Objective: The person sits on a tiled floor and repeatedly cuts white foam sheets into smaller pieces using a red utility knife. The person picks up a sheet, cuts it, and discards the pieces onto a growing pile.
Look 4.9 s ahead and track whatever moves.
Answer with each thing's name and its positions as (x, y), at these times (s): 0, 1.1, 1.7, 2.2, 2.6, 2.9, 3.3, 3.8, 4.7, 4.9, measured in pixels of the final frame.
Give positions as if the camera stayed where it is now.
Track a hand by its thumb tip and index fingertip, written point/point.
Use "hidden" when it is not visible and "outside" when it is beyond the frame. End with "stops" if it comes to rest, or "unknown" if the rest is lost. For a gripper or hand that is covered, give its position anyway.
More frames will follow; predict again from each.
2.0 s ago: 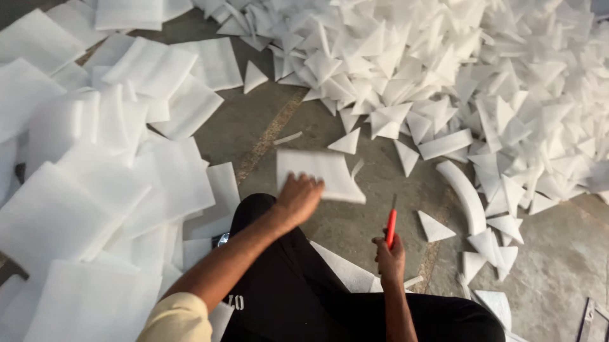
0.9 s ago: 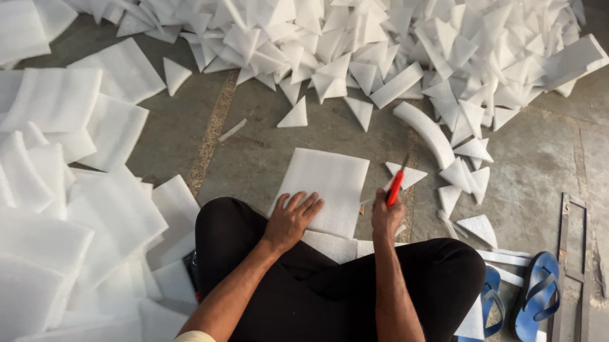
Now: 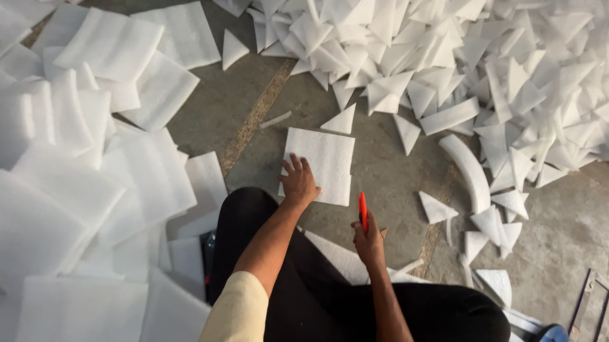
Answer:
red utility knife: (364, 211) (320, 177) (312, 155) (329, 259) (328, 227) (320, 179) (315, 150) (325, 256) (319, 170) (322, 199)
white foam sheet: (318, 166) (316, 180) (315, 186) (317, 183) (321, 179) (318, 182) stops
left hand: (320, 190)/(302, 158) (301, 203)/(303, 166) (302, 195)/(302, 168) (302, 207)/(303, 167) (308, 208)/(306, 170) (307, 211)/(305, 169) (307, 210)/(304, 168) (306, 213)/(305, 173) (310, 211)/(305, 173) (310, 210)/(305, 172)
right hand: (357, 224)/(366, 210) (321, 199)/(323, 173) (313, 170)/(315, 150) (332, 281)/(330, 252) (331, 248)/(336, 223) (322, 196)/(325, 173) (315, 166)/(319, 147) (330, 278)/(329, 252) (320, 184)/(323, 165) (326, 214)/(327, 198)

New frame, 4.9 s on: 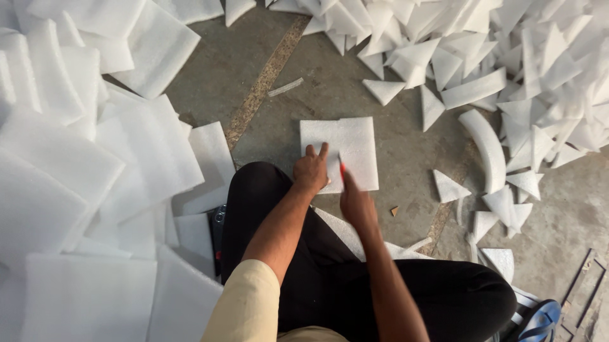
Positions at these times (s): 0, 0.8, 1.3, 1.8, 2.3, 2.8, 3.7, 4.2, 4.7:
red utility knife: (343, 172) (348, 179) (343, 144) (353, 227) (386, 183) (361, 181) (357, 201) (358, 196) (387, 184)
white foam sheet: (339, 155) (338, 161) (339, 159) (338, 157) (345, 179) (355, 171) (338, 191) (344, 202) (343, 203)
left hand: (328, 181)/(323, 141) (325, 174)/(330, 146) (323, 175)/(328, 146) (324, 174)/(329, 145) (328, 168)/(312, 147) (363, 174)/(349, 160) (337, 179)/(330, 159) (339, 221)/(337, 192) (345, 209)/(346, 183)
right hand: (347, 188)/(348, 170) (350, 201)/(355, 178) (342, 158)/(347, 138) (353, 246)/(363, 227) (374, 193)/(376, 189) (354, 190)/(349, 181) (341, 212)/(353, 201) (343, 221)/(350, 200) (378, 190)/(377, 192)

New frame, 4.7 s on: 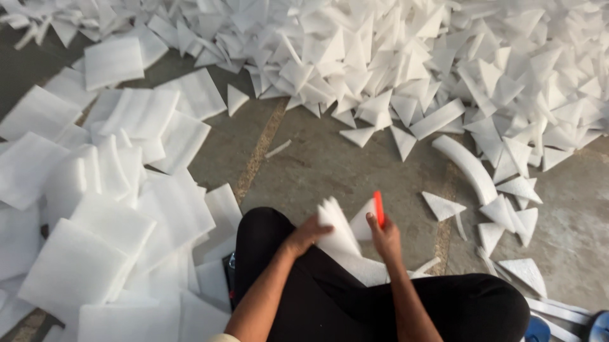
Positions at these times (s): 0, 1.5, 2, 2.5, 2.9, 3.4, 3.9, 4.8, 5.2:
red utility knife: (379, 209) (372, 192) (380, 198) (366, 204) (330, 190) (316, 159) (340, 231) (325, 166) (325, 168)
white foam sheet: (108, 233) (118, 235) (238, 146) (316, 180) (320, 183) (319, 182) (318, 182) (324, 184) (324, 184)
left hand: (333, 229)/(337, 212) (165, 225)/(135, 214) (281, 165)/(278, 152) (316, 199)/(313, 173) (316, 213)/(314, 176) (318, 211)/(314, 175) (318, 214)/(314, 175) (323, 211)/(316, 177) (321, 208)/(317, 177)
right hand: (370, 215)/(374, 220) (362, 201)/(361, 202) (369, 212)/(373, 204) (362, 218)/(373, 200) (335, 209)/(335, 186) (320, 173)/(320, 156) (349, 251)/(344, 229) (328, 182)/(329, 165) (330, 182)/(328, 167)

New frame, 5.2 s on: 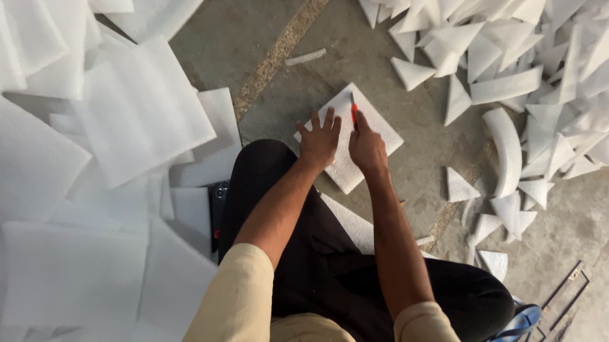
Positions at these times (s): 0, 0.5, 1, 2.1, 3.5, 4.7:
red utility knife: (355, 113) (354, 220) (359, 126) (355, 189) (401, 176) (386, 185)
white foam sheet: (349, 138) (352, 140) (351, 141) (347, 138) (368, 170) (358, 181)
left hand: (328, 156)/(337, 118) (335, 167)/(335, 124) (336, 167)/(335, 122) (332, 151)/(337, 128) (343, 164)/(351, 142) (359, 164)/(355, 146)
right hand: (356, 134)/(359, 112) (356, 240)/(360, 214) (357, 149)/(364, 124) (354, 211)/(363, 187) (394, 190)/(398, 180) (364, 196)/(364, 188)

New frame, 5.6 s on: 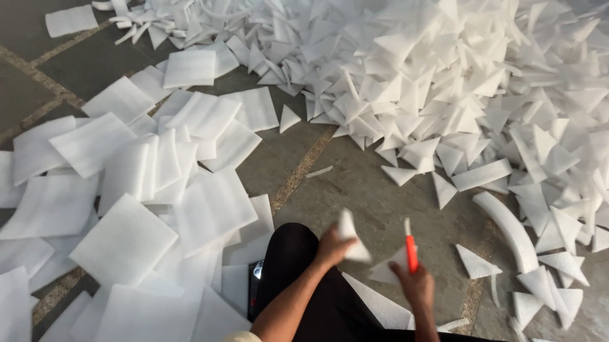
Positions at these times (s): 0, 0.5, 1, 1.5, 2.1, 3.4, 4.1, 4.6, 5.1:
red utility knife: (411, 252) (392, 251) (428, 261) (409, 242) (402, 247) (478, 267) (372, 245) (356, 196) (355, 206)
white foam sheet: (352, 239) (373, 285) hidden hidden hidden hidden hidden hidden hidden
white foam sheet: (211, 210) (211, 210) (211, 210) (211, 210) (218, 213) (378, 224) (353, 215) (355, 221) (351, 216)
left hand: (356, 238)/(348, 226) (377, 292)/(378, 251) (400, 108)/(392, 73) (193, 191)/(164, 173) (233, 213)/(210, 178) (344, 215)/(331, 211) (347, 243)/(344, 210) (344, 252)/(343, 210) (341, 248)/(342, 207)
right hand: (389, 264)/(405, 271) (389, 257)/(395, 257) (417, 262)/(409, 269) (402, 246)/(396, 251) (395, 253)/(390, 258) (460, 261)/(460, 259) (371, 264)/(379, 243) (356, 215)/(359, 193) (358, 220)/(358, 202)

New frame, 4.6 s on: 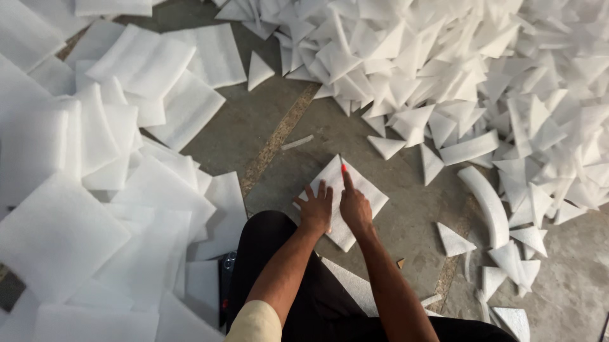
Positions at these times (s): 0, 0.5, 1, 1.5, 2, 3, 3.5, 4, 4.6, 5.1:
red utility knife: (344, 172) (342, 183) (354, 269) (355, 210) (347, 172) (361, 259) (355, 215) (355, 187) (361, 276) (359, 232)
left hand: (327, 231)/(328, 185) (324, 226)/(326, 182) (331, 222)/(329, 199) (336, 233)/(334, 187) (335, 230)/(330, 186) (336, 221)/(330, 194) (342, 233)/(338, 191) (341, 229)/(338, 190) (342, 213)/(337, 190) (339, 226)/(341, 192)
right hand: (343, 193)/(348, 169) (345, 199)/(346, 178) (357, 294)/(360, 263) (355, 231)/(361, 209) (348, 188)/(351, 169) (359, 278)/(368, 254) (355, 235)/(362, 212) (353, 205)/(360, 185) (367, 304)/(370, 274) (360, 257)/(367, 234)

